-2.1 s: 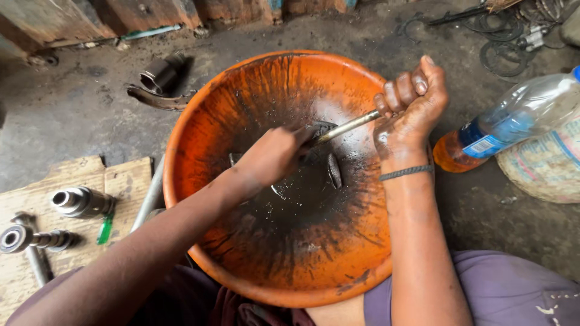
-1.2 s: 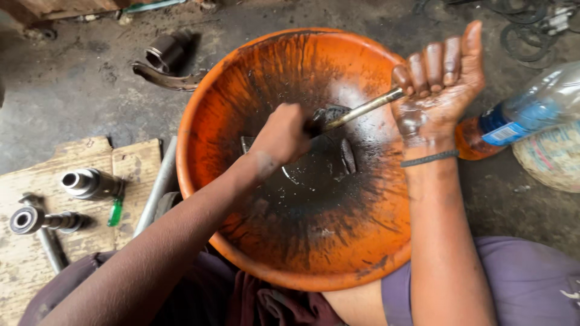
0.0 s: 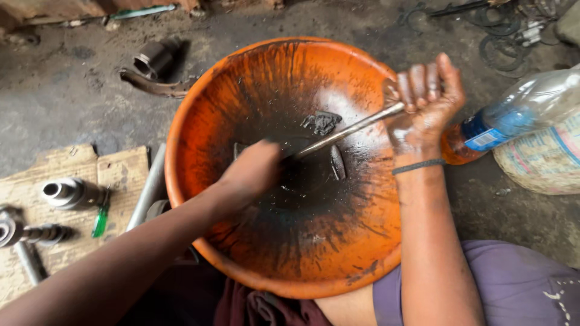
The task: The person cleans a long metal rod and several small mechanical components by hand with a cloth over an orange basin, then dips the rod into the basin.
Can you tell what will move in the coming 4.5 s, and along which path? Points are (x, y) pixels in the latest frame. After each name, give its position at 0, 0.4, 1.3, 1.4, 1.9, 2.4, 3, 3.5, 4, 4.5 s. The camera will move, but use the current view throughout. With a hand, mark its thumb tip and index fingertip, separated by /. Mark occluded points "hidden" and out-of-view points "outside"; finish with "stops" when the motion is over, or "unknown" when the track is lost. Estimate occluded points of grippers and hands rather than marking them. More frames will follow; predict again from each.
long metal rod: (361, 124) (366, 124) (367, 124) (364, 122) (372, 119) (365, 123) (354, 122) (357, 116) (424, 98) (396, 105)
small dark cleaning cloth: (283, 159) (303, 146) (312, 144) (333, 125) (356, 120) (346, 125) (281, 132) (288, 135) (296, 139) (306, 124)
left hand: (280, 163)/(283, 164) (294, 161)/(305, 150) (301, 159)/(309, 141) (322, 149)/(328, 133) (339, 141)/(342, 129) (331, 145)/(333, 137) (274, 129)/(280, 126) (278, 142)/(277, 134) (278, 133)/(280, 128) (305, 127)/(302, 120)
right hand: (449, 51)/(438, 97) (451, 57)/(440, 104) (447, 65)/(438, 101) (444, 66)/(437, 102) (447, 61)/(438, 104) (445, 61)/(436, 103) (472, 54)/(435, 70) (452, 61)/(416, 63) (556, 60)/(492, 81) (515, 60)/(465, 102)

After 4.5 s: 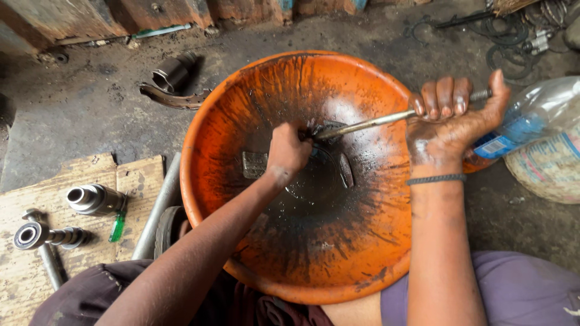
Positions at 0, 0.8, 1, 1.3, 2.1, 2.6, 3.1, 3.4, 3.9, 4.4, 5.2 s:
long metal rod: (395, 117) (390, 117) (389, 113) (383, 117) (383, 120) (379, 129) (377, 129) (379, 127) (375, 121) (379, 120) (374, 124)
small dark cleaning cloth: (310, 136) (319, 135) (317, 134) (303, 139) (347, 124) (355, 127) (343, 128) (314, 144) (308, 144) (314, 144) (299, 148)
left hand: (309, 138)/(306, 132) (313, 142)/(320, 130) (309, 142)/(311, 133) (303, 141)/(306, 133) (331, 140)/(335, 133) (340, 151)/(348, 135) (324, 147)/(331, 136) (306, 149)/(312, 140) (294, 152)/(304, 138) (302, 149)/(307, 141) (293, 147)/(300, 143)
right hand: (508, 72)/(462, 112) (488, 73)/(458, 109) (486, 69)/(454, 106) (486, 72)/(454, 102) (477, 77)/(459, 98) (470, 90)/(456, 110) (466, 93)/(448, 114) (466, 87)/(450, 111) (463, 65)/(440, 104) (463, 63)/(442, 99) (468, 61)/(445, 110)

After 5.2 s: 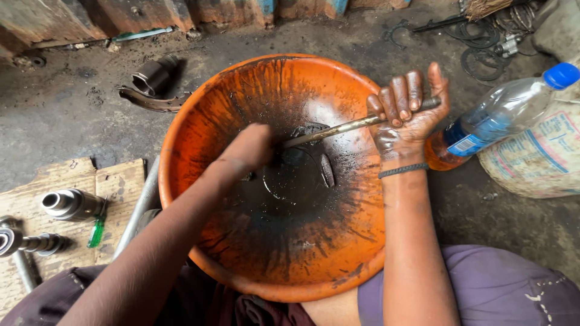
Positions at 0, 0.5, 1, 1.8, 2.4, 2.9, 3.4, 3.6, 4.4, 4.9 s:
long metal rod: (352, 125) (347, 127) (347, 126) (357, 122) (355, 111) (352, 111) (343, 116) (347, 117) (348, 122) (351, 115)
small dark cleaning cloth: (282, 150) (277, 150) (291, 141) (296, 150) (290, 158) (320, 164) (339, 182) (325, 182) (283, 185) (294, 156)
left hand: (276, 149)/(283, 146) (276, 149)/(282, 145) (288, 145)/(292, 142) (283, 151)/(284, 143) (276, 147)/(279, 142) (302, 164)/(303, 164) (326, 201)/(338, 191) (307, 190)/(312, 187) (260, 178)/(262, 175) (281, 151)/(280, 147)
right hand: (439, 63)/(419, 111) (438, 59)/(414, 109) (461, 71)/(414, 106) (462, 96)/(431, 92) (449, 71)/(425, 55) (445, 76)/(422, 70) (440, 78)/(417, 69) (446, 80)/(422, 71) (448, 75)/(419, 80) (451, 70)/(415, 81)

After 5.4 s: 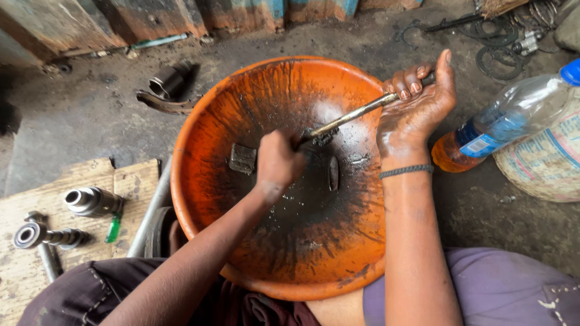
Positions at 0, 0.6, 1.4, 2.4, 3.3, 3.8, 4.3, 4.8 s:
small dark cleaning cloth: (300, 145) (298, 142) (311, 137) (305, 143) (305, 142) (302, 140) (301, 148) (308, 143)
left hand: (296, 150)/(295, 145) (281, 148)/(286, 128) (297, 149)/(307, 124) (288, 151)/(290, 136) (293, 145)/(296, 137) (293, 143)/(293, 139) (286, 147)/(287, 144) (290, 149)/(293, 144)

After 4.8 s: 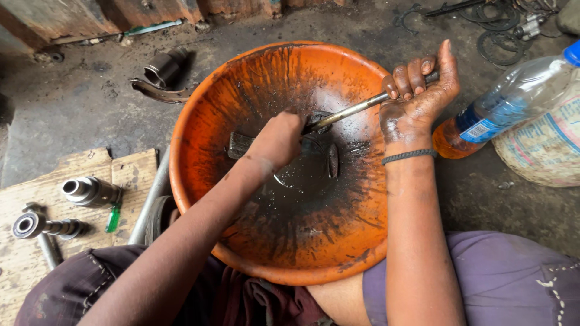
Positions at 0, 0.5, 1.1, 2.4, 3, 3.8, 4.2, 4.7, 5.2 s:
long metal rod: (361, 107) (357, 104) (348, 100) (350, 104) (353, 106) (355, 104) (354, 106) (352, 106) (348, 109)
small dark cleaning cloth: (308, 132) (309, 124) (305, 130) (300, 127) (300, 137) (301, 133) (294, 145) (288, 148) (282, 148)
left hand: (291, 138)/(294, 134) (296, 136)/(298, 129) (287, 136)/(289, 136) (290, 136)/(290, 134) (285, 144)/(283, 139) (291, 138)/(293, 133) (276, 146)/(277, 143) (274, 146)/(275, 144) (273, 146)/(271, 144)
right hand: (455, 44)/(429, 74) (451, 49)/(426, 68) (428, 52)/(424, 31) (441, 66)/(412, 68) (442, 70)/(415, 73) (441, 67)/(411, 73) (441, 73)/(415, 67) (440, 71)/(410, 71) (430, 62)/(410, 74)

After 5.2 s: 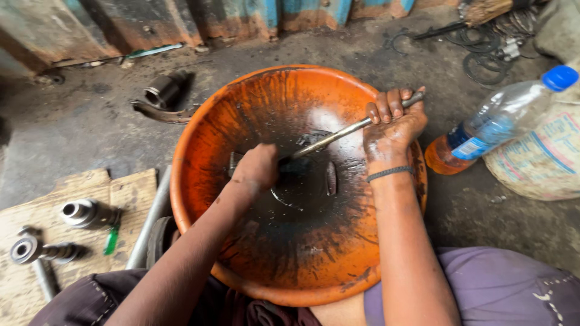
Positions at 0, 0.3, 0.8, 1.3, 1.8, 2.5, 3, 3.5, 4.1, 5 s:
long metal rod: (349, 129) (352, 129) (356, 129) (355, 129) (354, 128) (359, 117) (355, 122) (362, 122) (367, 121) (379, 121)
small dark cleaning cloth: (285, 167) (307, 157) (293, 168) (289, 165) (294, 165) (285, 165) (283, 182) (285, 178) (296, 169) (307, 162)
left hand: (277, 165)/(276, 163) (302, 165)/(302, 157) (283, 168)/(286, 162) (285, 163)/(286, 159) (291, 164)/(290, 158) (275, 159)/(275, 158) (262, 180)/(261, 182) (265, 174)/(264, 172) (280, 154)/(282, 146) (291, 159)/(294, 156)
right hand: (425, 86)/(407, 97) (426, 81)/(405, 98) (428, 81)/(410, 98) (424, 86)/(410, 103) (450, 92)/(412, 98) (453, 85)/(411, 88) (449, 91)/(419, 82) (444, 80)/(425, 82) (451, 79)/(435, 83) (463, 81)/(441, 95)

